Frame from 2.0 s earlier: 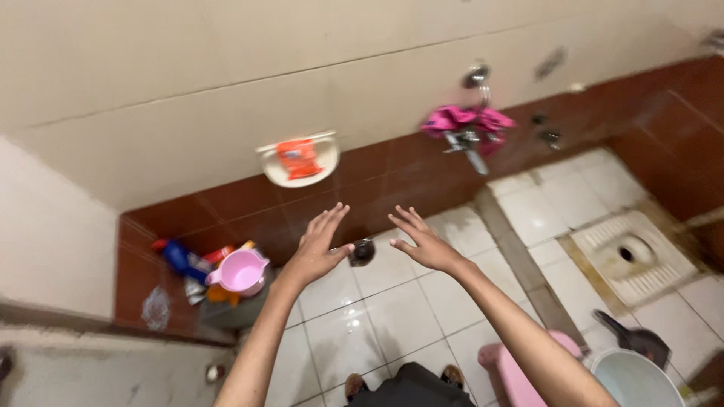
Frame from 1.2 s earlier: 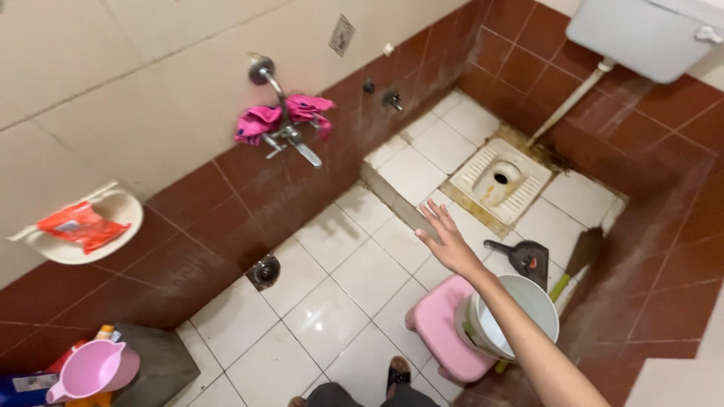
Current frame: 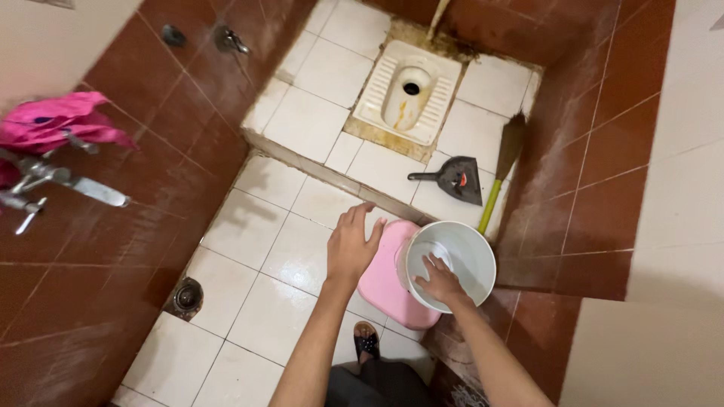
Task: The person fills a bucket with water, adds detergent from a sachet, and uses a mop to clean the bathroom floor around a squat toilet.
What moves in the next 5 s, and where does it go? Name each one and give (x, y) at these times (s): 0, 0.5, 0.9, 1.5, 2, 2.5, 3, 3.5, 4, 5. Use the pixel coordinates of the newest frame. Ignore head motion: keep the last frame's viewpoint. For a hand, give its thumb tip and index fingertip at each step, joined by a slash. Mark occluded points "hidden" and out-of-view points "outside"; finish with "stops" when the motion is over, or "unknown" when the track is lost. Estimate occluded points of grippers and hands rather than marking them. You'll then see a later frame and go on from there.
white plastic bucket: (449, 266) (448, 249) (444, 251) (409, 248) (291, 274) (214, 301) (176, 322) (172, 315) (141, 281) (149, 260)
chrome tap handle: (79, 141) (79, 141) (79, 141) (79, 141) (79, 141) (79, 141) (79, 141) (79, 141) (82, 129) (108, 135)
left hand: (382, 220)/(372, 206) (368, 237)/(366, 236) (353, 262)/(352, 256) (340, 288)/(339, 281) (297, 293)/(286, 290) (250, 314)/(246, 318) (233, 338)/(225, 332) (208, 336)/(199, 344) (194, 311)/(192, 318) (204, 300)/(201, 307)
right hand: (415, 280)/(425, 255) (415, 290)/(419, 272) (415, 292)/(414, 279) (392, 280)/(394, 275) (311, 295)/(312, 285) (278, 336)/(266, 333) (247, 338)/(250, 331) (163, 240)/(160, 228) (83, 143)/(95, 118) (106, 123)/(117, 148)

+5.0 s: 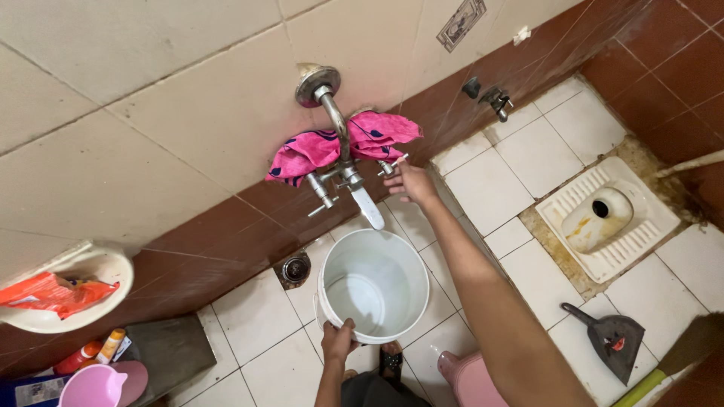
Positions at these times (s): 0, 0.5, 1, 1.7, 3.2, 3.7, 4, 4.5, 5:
white plastic bucket: (373, 286) (381, 284) (385, 288) (386, 285) (385, 311) (388, 308) (393, 313) stops
pink plastic stool: (473, 381) (473, 381) (473, 381) (473, 381) (473, 381) (473, 381) outside outside outside
left hand: (352, 322)/(340, 322) (357, 322)/(346, 318) (357, 324)/(347, 318) (353, 318)/(347, 315) (347, 308)/(349, 311) (343, 302)/(341, 302) (342, 300)/(339, 301) (345, 296)/(343, 295) (347, 287)/(346, 284)
right hand: (401, 159)/(388, 176) (401, 162)/(384, 180) (401, 223)/(391, 229) (415, 269)/(403, 260) (450, 384)/(465, 370) (454, 406)/(462, 403) (462, 403)/(463, 400) outside outside

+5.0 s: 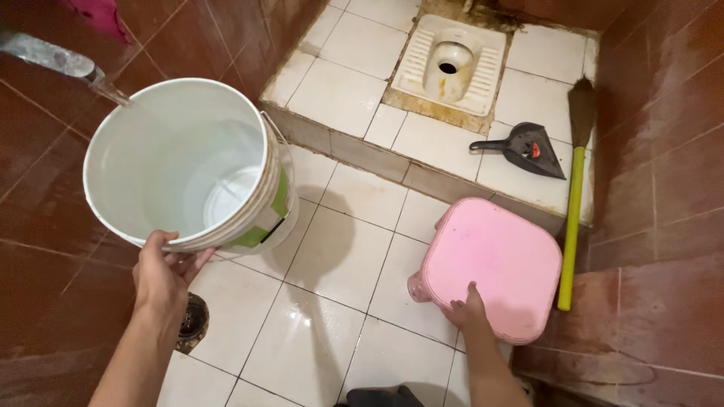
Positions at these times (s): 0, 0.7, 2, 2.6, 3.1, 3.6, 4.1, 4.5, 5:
white plastic bucket: (190, 167) (201, 193) (180, 204) (159, 213) (111, 287) stops
pink plastic stool: (490, 270) (487, 273) (368, 240) (265, 251) (283, 268) stops
left hand: (171, 234)/(181, 238) (177, 239)/(183, 243) (174, 247)/(182, 250) (175, 264)/(187, 266) (202, 234)/(139, 189) (91, 270)/(42, 166) outside unknown
right hand: (475, 280)/(462, 290) (465, 294)/(457, 300) (360, 289)/(354, 288) (303, 207)/(304, 197) (212, 233)/(209, 191) (150, 237)/(134, 166) outside outside unknown

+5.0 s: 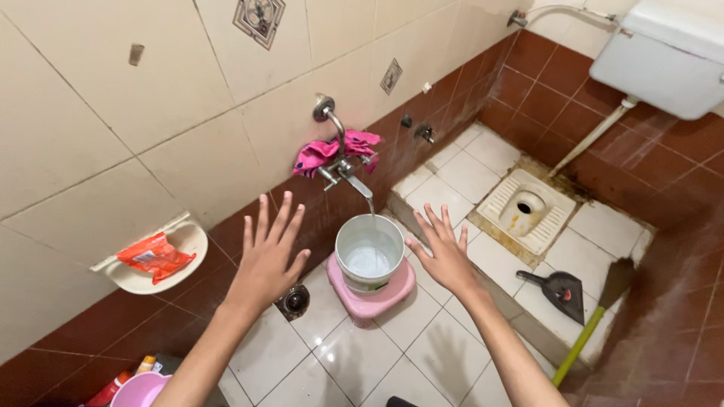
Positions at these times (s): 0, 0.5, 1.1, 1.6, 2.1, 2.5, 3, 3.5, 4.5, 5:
left hand: (308, 252)/(301, 205) (348, 176)/(355, 167) (319, 167)/(335, 146) (303, 197)/(307, 173) (302, 196)/(298, 177) (316, 183)/(310, 167) (340, 185)/(325, 162) (339, 183)/(329, 157) (395, 176)/(383, 142) (456, 170)/(444, 132)
right hand: (407, 244)/(416, 212) (454, 164)/(431, 158) (477, 156)/(448, 147) (471, 161)/(445, 154) (481, 161)/(456, 155) (469, 171)/(446, 165) (432, 172)/(416, 165) (405, 182)/(405, 167) (446, 182)/(455, 158) (508, 182)/(523, 159)

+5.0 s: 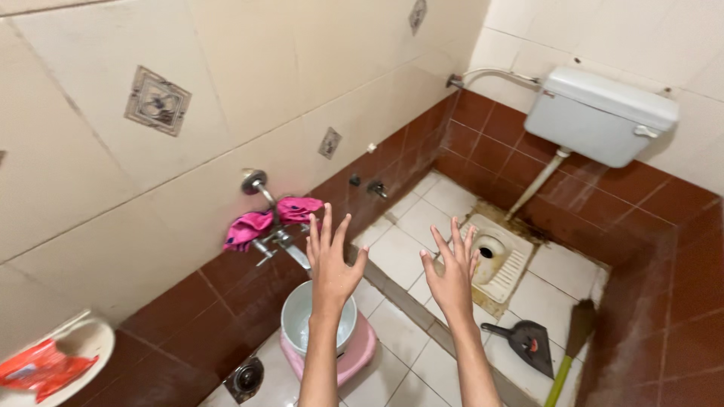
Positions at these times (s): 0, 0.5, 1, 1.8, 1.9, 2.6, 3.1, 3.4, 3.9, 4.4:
left hand: (365, 251)/(348, 216) (455, 256)/(450, 222) (522, 274)/(533, 244) (582, 340)/(615, 349) (595, 369)/(630, 379) outside outside outside outside outside
right hand: (421, 254)/(431, 230) (533, 279)/(547, 256) (612, 330)/(638, 315) outside outside outside outside outside outside outside

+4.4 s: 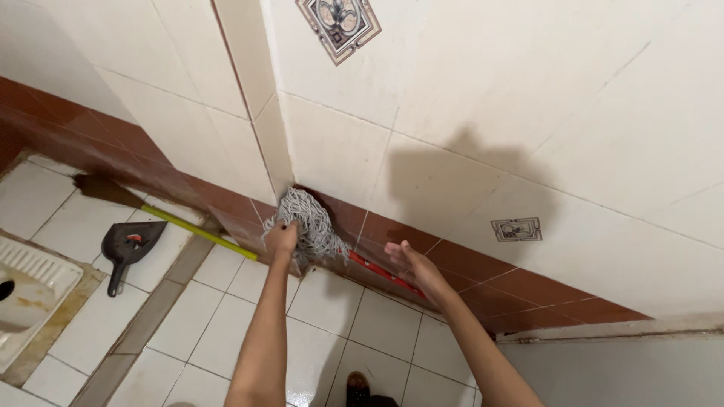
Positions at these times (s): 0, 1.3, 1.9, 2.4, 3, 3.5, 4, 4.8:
grey string mop with red handle: (304, 226) (351, 267) (370, 279) (374, 288) (342, 292) (352, 291) (386, 289) (420, 316)
left hand: (297, 220)/(286, 222) (346, 248)/(354, 254) (369, 254)/(377, 263) (383, 270)/(388, 281) (345, 275)/(351, 282) (348, 285)/(354, 292) (387, 285)/(390, 292) (439, 311)/(440, 321)
right hand: (406, 241)/(389, 245) (371, 290)/(368, 261) (378, 298)/(383, 287) (379, 306)/(391, 287) (362, 313)/(362, 294) (392, 328)/(402, 305) (421, 317)/(429, 315) (440, 334)/(444, 322)

